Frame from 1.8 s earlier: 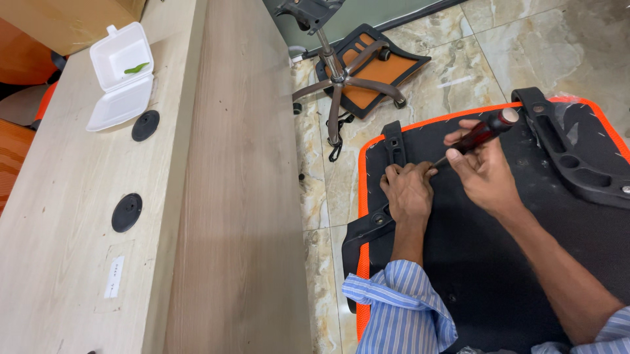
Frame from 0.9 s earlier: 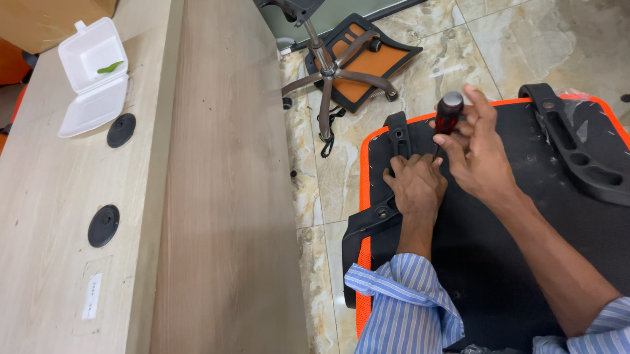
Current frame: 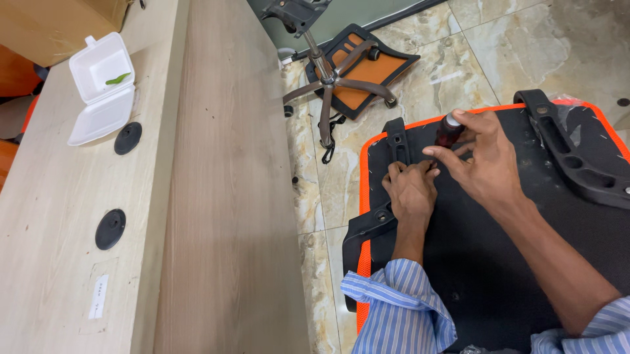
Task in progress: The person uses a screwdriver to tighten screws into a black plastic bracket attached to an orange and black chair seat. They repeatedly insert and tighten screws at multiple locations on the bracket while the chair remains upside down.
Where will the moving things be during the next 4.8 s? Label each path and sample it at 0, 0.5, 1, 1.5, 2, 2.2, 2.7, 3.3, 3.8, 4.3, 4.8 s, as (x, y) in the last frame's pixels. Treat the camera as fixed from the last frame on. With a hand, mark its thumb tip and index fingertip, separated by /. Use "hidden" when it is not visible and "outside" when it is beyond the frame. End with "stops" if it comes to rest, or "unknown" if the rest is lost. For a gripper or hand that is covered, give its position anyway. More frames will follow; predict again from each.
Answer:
red and black screwdriver: (445, 139) (441, 147) (434, 147) (438, 148) (457, 144) (466, 139) (461, 143) (456, 142) (449, 145) (461, 140) (461, 141)
left hand: (437, 170)/(430, 164) (437, 170)/(429, 168) (437, 171)/(430, 168) (438, 171)/(432, 165) (447, 167)/(443, 163) (448, 168)/(442, 162) (453, 171)/(441, 167) (450, 169)/(440, 167) (448, 167)/(442, 166) (442, 168)/(441, 159) (445, 165)/(442, 166)
right hand: (432, 153)/(460, 112) (430, 155)/(451, 126) (430, 155)/(432, 124) (438, 155)/(443, 129) (461, 148)/(473, 125) (457, 142)/(484, 117) (449, 149)/(476, 120) (453, 146)/(469, 124) (450, 152)/(455, 132) (467, 144)/(479, 119) (449, 149)/(473, 120)

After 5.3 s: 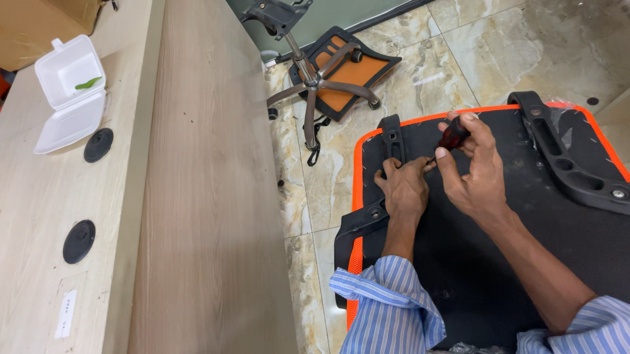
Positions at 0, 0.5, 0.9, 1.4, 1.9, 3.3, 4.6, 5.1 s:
red and black screwdriver: (449, 141) (440, 144) (445, 139) (447, 139) (432, 148) (454, 142) (445, 142) (450, 137)
left hand: (423, 168)/(430, 162) (433, 165)/(425, 165) (428, 166)/(428, 163) (431, 168)/(429, 164) (425, 169)/(423, 169) (433, 175)/(429, 164) (426, 178)/(429, 164) (426, 181)/(427, 165)
right hand: (440, 152)/(464, 116) (430, 155)/(442, 126) (431, 153)/(452, 116) (433, 151)/(453, 113) (422, 159)/(434, 129) (439, 148)/(472, 111) (435, 152)/(453, 113) (436, 150)/(462, 106)

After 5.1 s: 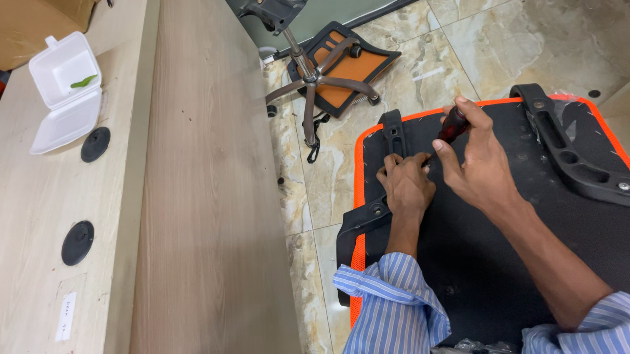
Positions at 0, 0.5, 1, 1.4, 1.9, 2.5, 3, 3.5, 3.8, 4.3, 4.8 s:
red and black screwdriver: (449, 131) (435, 135) (443, 129) (446, 127) (444, 130) (438, 140) (437, 135) (440, 135) (438, 134) (444, 128) (436, 129)
left hand: (426, 176)/(427, 159) (426, 171)/(425, 158) (428, 171)/(427, 158) (428, 171)/(427, 159) (428, 170)/(427, 159) (435, 169)/(426, 163) (439, 168)/(427, 162) (434, 164)/(429, 157) (437, 164)/(429, 159) (435, 164)/(428, 158) (437, 170)/(426, 159)
right hand: (435, 144)/(460, 98) (434, 146)/(441, 108) (439, 138)/(447, 94) (441, 138)/(453, 98) (434, 141)/(449, 100) (423, 150)/(443, 113) (433, 145)/(451, 112) (434, 147)/(454, 113) (429, 146)/(444, 118) (437, 135)/(454, 102) (433, 141)/(438, 101)

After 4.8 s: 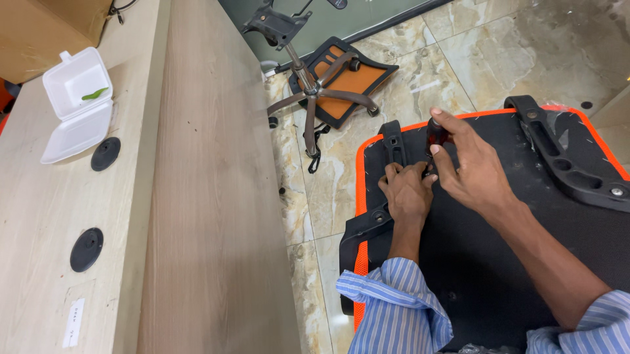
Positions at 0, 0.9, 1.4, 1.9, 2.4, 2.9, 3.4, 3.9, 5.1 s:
red and black screwdriver: (434, 139) (441, 138) (450, 136) (432, 130) (418, 133) (379, 161) (366, 180) (367, 179) (382, 176)
left hand: (436, 178)/(425, 168) (438, 175)/(428, 167) (438, 177)/(428, 169) (430, 176)/(420, 171) (412, 183)/(403, 176) (395, 198)/(380, 193) (386, 204)/(379, 192) (391, 200)/(384, 193) (388, 195)/(385, 187)
right hand: (431, 150)/(436, 112) (445, 143)/(445, 109) (433, 144)/(465, 107) (440, 134)/(442, 100) (423, 141)/(426, 93) (380, 162)/(371, 129) (369, 179)/(351, 156) (363, 186)/(354, 164) (379, 188)/(374, 153)

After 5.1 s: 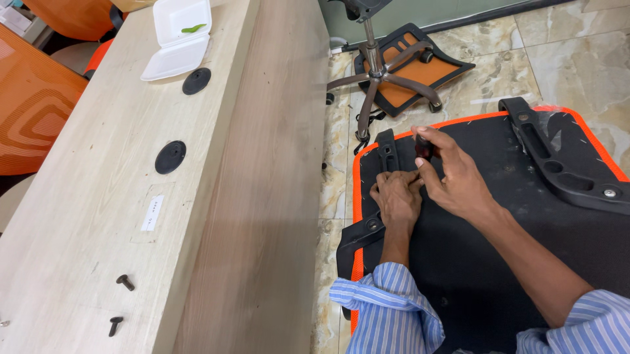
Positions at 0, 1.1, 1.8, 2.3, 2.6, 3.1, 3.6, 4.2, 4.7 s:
red and black screwdriver: (422, 151) (429, 151) (431, 150) (426, 157) (423, 154) (440, 152) (465, 141) (474, 133) (472, 138)
left hand: (421, 180)/(419, 173) (421, 179)/(423, 172) (427, 182)/(421, 178) (429, 185)/(420, 175) (423, 181)/(423, 180) (452, 176)/(443, 180) (456, 175)/(451, 167) (459, 177)/(451, 170) (464, 176)/(456, 168)
right hand: (417, 162)/(421, 128) (419, 164)/(428, 134) (423, 160)/(438, 125) (417, 167)/(422, 134) (420, 165)/(421, 133) (433, 161)/(440, 130) (459, 145)/(470, 116) (476, 132)/(486, 109) (469, 136)/(478, 108)

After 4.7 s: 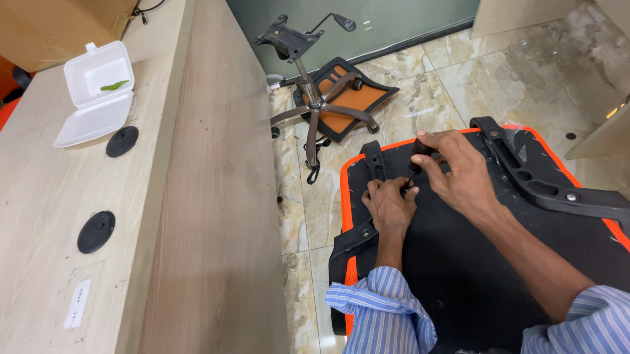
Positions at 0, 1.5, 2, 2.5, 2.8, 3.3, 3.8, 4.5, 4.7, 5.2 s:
red and black screwdriver: (417, 158) (421, 149) (425, 155) (435, 151) (428, 156) (427, 152) (426, 156) (431, 159) (429, 156) (422, 157)
right hand: (414, 156)/(417, 130) (414, 154)/(422, 127) (415, 164)/(431, 128) (430, 152)/(443, 133) (427, 163)/(432, 135) (422, 162)/(430, 131) (417, 166)/(427, 136) (423, 171)/(435, 141) (424, 171)/(426, 147) (419, 166)/(419, 137)

